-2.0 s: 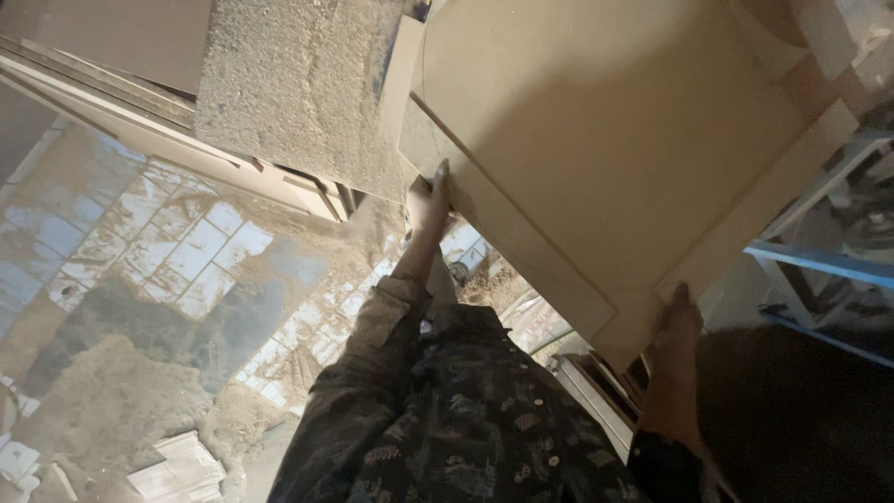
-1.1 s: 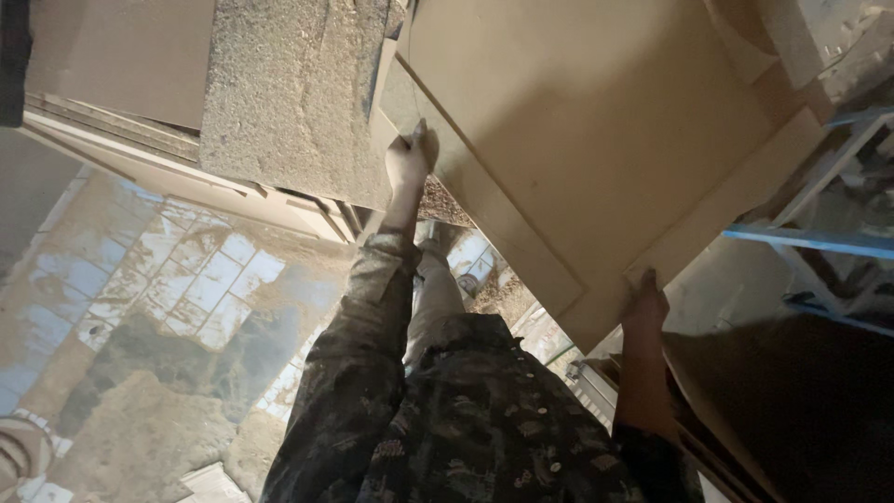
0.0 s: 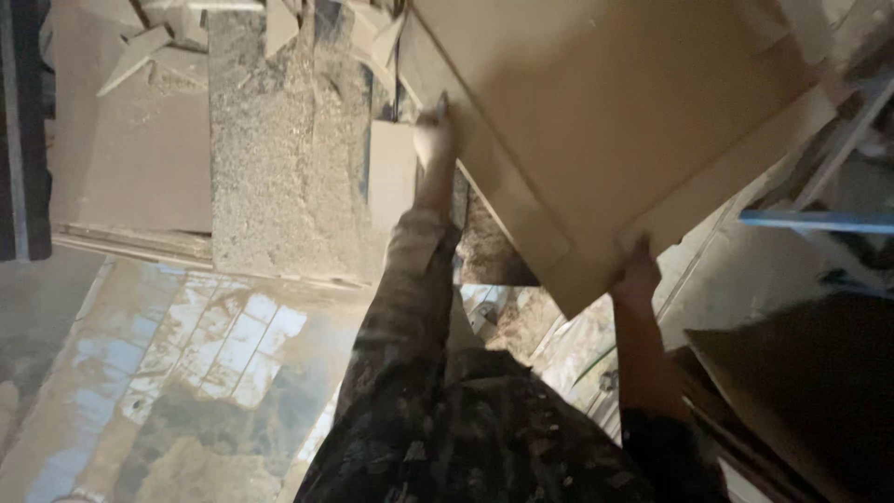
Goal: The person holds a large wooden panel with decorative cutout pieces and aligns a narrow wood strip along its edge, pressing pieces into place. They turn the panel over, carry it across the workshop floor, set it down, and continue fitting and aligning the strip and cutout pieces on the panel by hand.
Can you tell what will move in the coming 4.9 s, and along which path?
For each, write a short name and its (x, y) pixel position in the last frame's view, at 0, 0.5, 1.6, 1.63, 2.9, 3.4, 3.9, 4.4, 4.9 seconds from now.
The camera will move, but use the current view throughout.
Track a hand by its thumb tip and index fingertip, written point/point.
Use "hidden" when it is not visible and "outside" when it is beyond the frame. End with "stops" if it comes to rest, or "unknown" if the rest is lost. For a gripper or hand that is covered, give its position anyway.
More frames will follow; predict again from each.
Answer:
left hand: (449, 76)/(447, 107) (436, 211)/(432, 231) (439, 200)/(438, 219) (438, 196)/(436, 214) (425, 181)/(425, 197) (421, 192)/(419, 200) (420, 210)/(413, 213) (405, 199)/(403, 212) (396, 154)/(394, 174)
right hand: (618, 243)/(644, 217) (687, 283)/(686, 284) (646, 294)/(653, 283) (651, 292)/(653, 281) (636, 294)/(629, 283) (616, 284)/(616, 273) (616, 297)/(614, 285) (681, 291)/(672, 288) (663, 297)/(660, 291)

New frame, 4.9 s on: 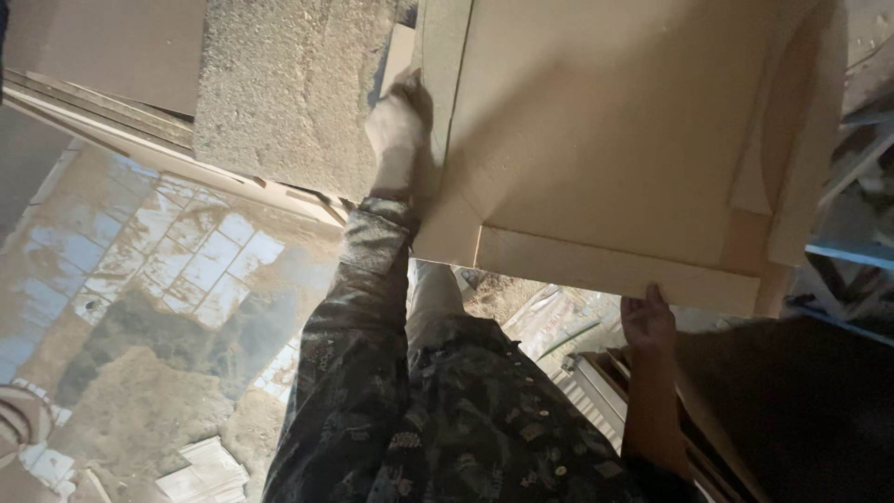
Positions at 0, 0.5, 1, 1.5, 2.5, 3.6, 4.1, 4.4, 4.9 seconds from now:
left hand: (416, 72)/(408, 97) (510, 269)/(524, 236) (494, 254)/(512, 217) (490, 253)/(503, 221) (497, 133)/(519, 100) (481, 244)/(494, 208) (458, 245)/(430, 233) (477, 206)/(480, 218) (474, 214)/(479, 226)
right hand: (656, 282)/(654, 277) (643, 292)/(636, 284) (624, 287)/(623, 278) (613, 294)/(613, 281) (618, 209)/(619, 200) (755, 322)/(750, 316) (750, 267)/(729, 263) (730, 267)/(713, 271) (730, 286)/(721, 301)

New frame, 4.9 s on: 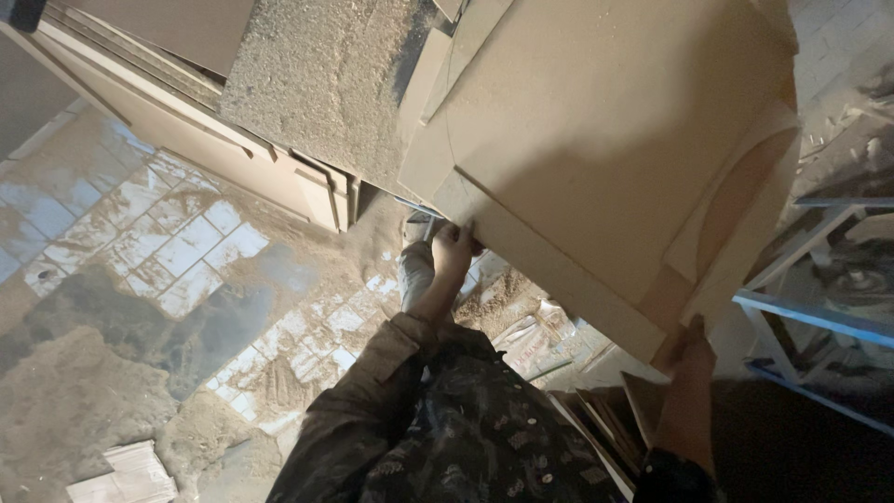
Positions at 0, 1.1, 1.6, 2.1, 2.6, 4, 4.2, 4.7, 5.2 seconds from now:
left hand: (472, 218)/(474, 231) (458, 198)/(456, 216) (452, 180)/(452, 183) (466, 168)/(450, 180) (466, 157)/(447, 163) (462, 185)/(452, 192) (465, 180)/(452, 195) (465, 155)/(449, 168) (455, 133)/(434, 139)
right hand: (699, 317)/(689, 334) (673, 325)/(652, 316) (664, 322)/(644, 337) (646, 319)/(630, 326) (646, 316)/(626, 325) (676, 306)/(672, 316) (679, 300)/(680, 309) (666, 305)/(666, 312) (650, 304)/(649, 307)

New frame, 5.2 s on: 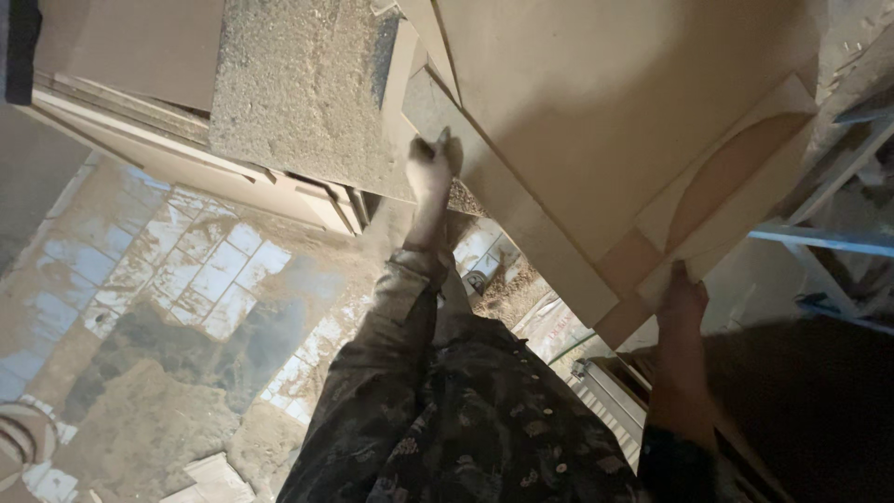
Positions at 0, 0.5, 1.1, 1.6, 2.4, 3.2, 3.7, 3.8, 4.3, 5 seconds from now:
thin pointed wood offcut: (427, 35) (421, 21) outside hidden hidden hidden hidden outside stops
left hand: (446, 122)/(426, 132) (448, 76)/(419, 51) (333, 24)/(282, 16) (501, 182)/(493, 185) (495, 176)/(485, 186) (471, 142)/(465, 152) (467, 133)/(461, 145) (465, 139)/(460, 145) (461, 144)/(459, 149) (476, 40)/(469, 55)
right hand: (682, 263)/(681, 266) (681, 266)/(678, 264) (680, 264)/(676, 261) (686, 267)/(685, 265) (682, 270)/(683, 269) (654, 269)/(651, 268) (641, 272)/(639, 276) (641, 276)/(638, 274) (627, 277)/(627, 277) (642, 212)/(633, 221)

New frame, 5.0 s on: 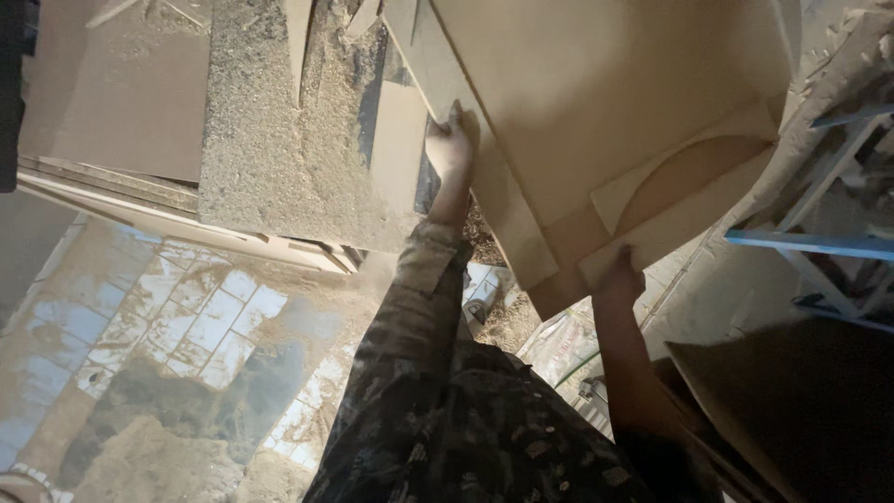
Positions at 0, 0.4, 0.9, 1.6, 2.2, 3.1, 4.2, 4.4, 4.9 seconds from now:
left hand: (457, 94)/(451, 105) (465, 49)/(455, 71) (443, 167)/(436, 167) (435, 171)/(433, 174) (439, 185)/(444, 187) (433, 144)/(429, 155) (441, 84)/(441, 105) (442, 102)/(442, 116) (431, 131)/(433, 151)
right hand: (634, 241)/(626, 249) (629, 216)/(624, 223) (671, 272)/(653, 265) (653, 297)/(644, 294) (659, 291)/(652, 291) (629, 292)/(621, 285) (621, 230)/(617, 225) (628, 244)/(617, 238) (661, 263)/(653, 254)

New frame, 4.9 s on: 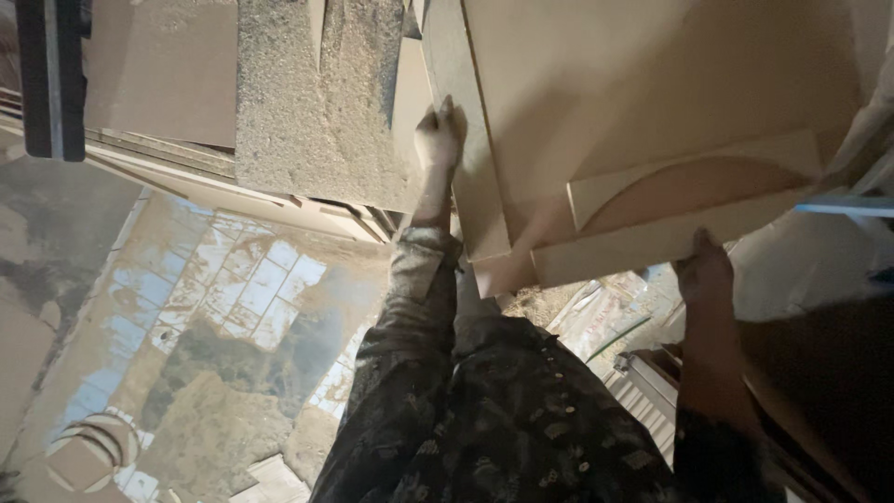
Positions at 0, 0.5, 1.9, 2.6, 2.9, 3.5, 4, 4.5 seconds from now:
left hand: (453, 87)/(457, 109) (444, 90)/(449, 118) (435, 111)/(428, 126) (418, 120)/(413, 132) (420, 105)/(415, 121) (501, 260)/(507, 216) (481, 247)/(496, 213) (476, 249)/(491, 207)
right hand: (704, 223)/(696, 215) (690, 244)/(686, 231) (664, 228)/(658, 223) (638, 266)/(638, 253) (631, 262)/(631, 251) (610, 257)/(612, 245) (592, 263)/(588, 256) (584, 265)/(582, 257)

